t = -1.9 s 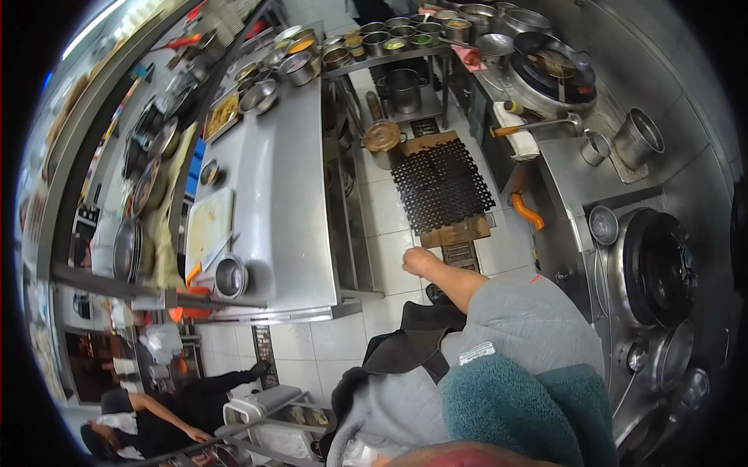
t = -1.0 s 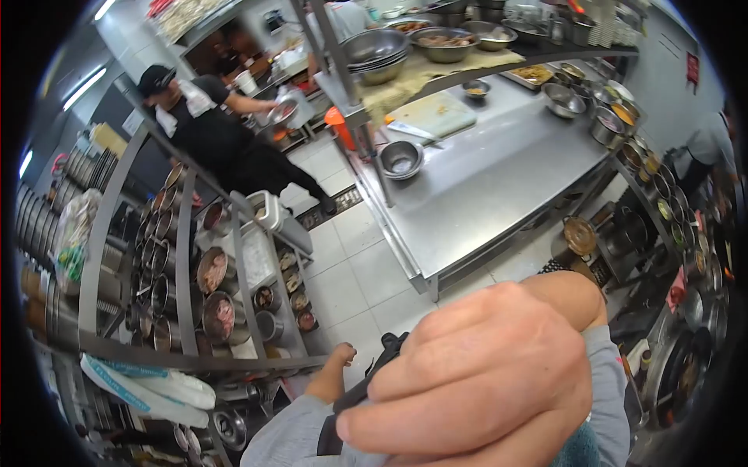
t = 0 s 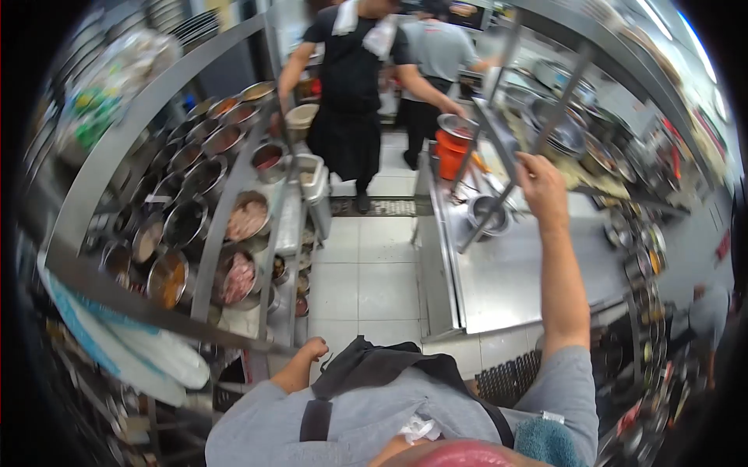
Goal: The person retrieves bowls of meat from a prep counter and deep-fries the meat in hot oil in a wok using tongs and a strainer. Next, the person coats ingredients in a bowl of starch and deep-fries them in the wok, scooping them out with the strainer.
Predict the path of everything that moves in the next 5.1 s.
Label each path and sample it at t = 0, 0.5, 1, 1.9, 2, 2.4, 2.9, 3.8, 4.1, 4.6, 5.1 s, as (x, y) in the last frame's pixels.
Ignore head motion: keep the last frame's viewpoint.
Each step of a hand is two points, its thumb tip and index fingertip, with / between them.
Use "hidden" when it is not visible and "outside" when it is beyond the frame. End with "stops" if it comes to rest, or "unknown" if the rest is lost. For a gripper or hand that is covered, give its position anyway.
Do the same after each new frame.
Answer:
left hand: (325, 350)/(325, 346) (272, 282)/(269, 272) (221, 248)/(205, 231) (221, 248)/(204, 240) (221, 249)/(204, 241) (221, 249)/(204, 239) (220, 248)/(203, 240) (219, 244)/(204, 238) (219, 244)/(204, 239) (221, 246)/(205, 238) (224, 249)/(205, 238)
right hand: (521, 167)/(521, 156) (487, 150)/(486, 144) stops

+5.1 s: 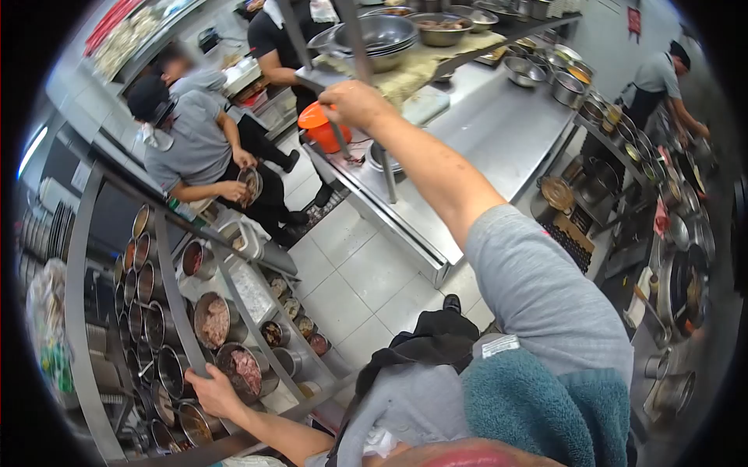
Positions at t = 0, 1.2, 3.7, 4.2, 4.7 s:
left hand: (206, 368)/(189, 371) (571, 230)/(569, 218) unknown
right hand: (325, 110)/(325, 105) (596, 292)/(594, 291) unknown

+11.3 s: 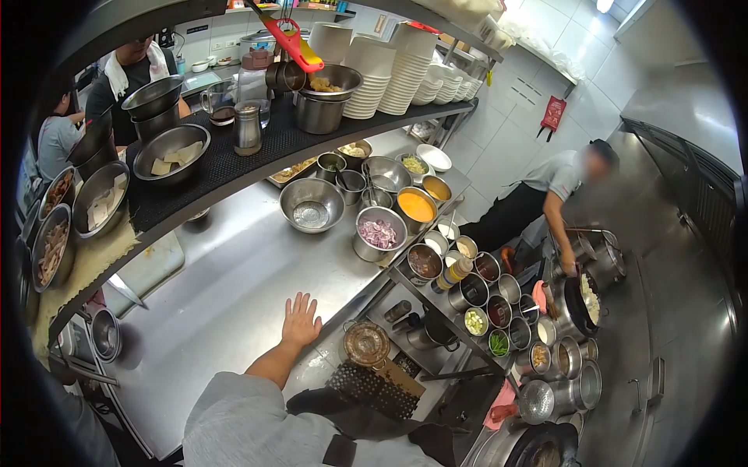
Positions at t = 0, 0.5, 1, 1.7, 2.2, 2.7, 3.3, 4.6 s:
wooden-handled mesh strainer: hidden hidden hidden outside outside outside (550, 460) (554, 446)
metal-handled mesh skimmer: hidden hidden hidden (555, 463) outside outside outside (562, 462)

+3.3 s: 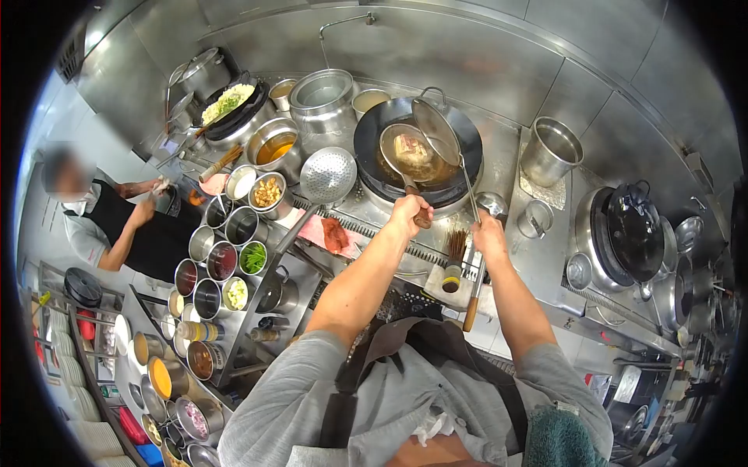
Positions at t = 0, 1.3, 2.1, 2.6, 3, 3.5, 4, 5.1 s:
wooden-handled mesh strainer: (406, 154) (384, 153) (357, 130) (349, 132) (347, 133) (347, 133) (345, 134) (339, 130)
metal-handled mesh skimmer: (438, 133) (404, 162) (411, 160) (408, 166) (406, 169) (403, 162) (407, 163) (426, 136)
left hand: (424, 203)/(425, 202) (374, 206)/(367, 200) (346, 205)/(335, 195) (332, 213)/(323, 204) (331, 217)/(324, 208) (330, 217)/(323, 208) (329, 218)/(324, 210) (332, 225)/(331, 214)
right hand: (477, 221)/(477, 208) (472, 243)/(463, 235) (511, 237)/(501, 219) (516, 227)/(502, 209) (505, 226)/(492, 212) (504, 242)/(494, 224) (501, 253)/(494, 234) (467, 203)/(465, 197)

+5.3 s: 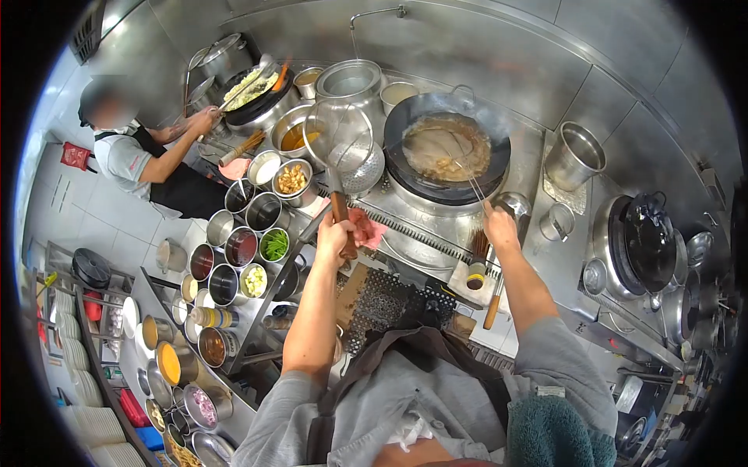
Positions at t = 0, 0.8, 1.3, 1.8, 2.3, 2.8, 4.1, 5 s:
wooden-handled mesh strainer: (338, 142) (355, 164) stops
metal-handled mesh skimmer: (442, 153) (456, 164) stops
metal tongs: (556, 225) (556, 225) (560, 223) (541, 233) (341, 299) (294, 352) (394, 173) (431, 94)
steel bowl of raw red meat: hidden hidden hidden outside outside (246, 382) (346, 147) (335, 143)
left hand: (353, 226)/(351, 214) (315, 246)/(307, 240) (337, 375)/(336, 377) (300, 402)/(295, 399) outside (277, 389)/(277, 395) (344, 178)/(337, 179) (337, 171)/(332, 169)
right hand: (491, 219)/(488, 204) (491, 270)/(498, 248) (561, 230)/(565, 236) (541, 251)/(549, 259) (364, 303)/(365, 293) (310, 351)/(305, 343) (419, 183)/(423, 173) (449, 106)/(457, 100)

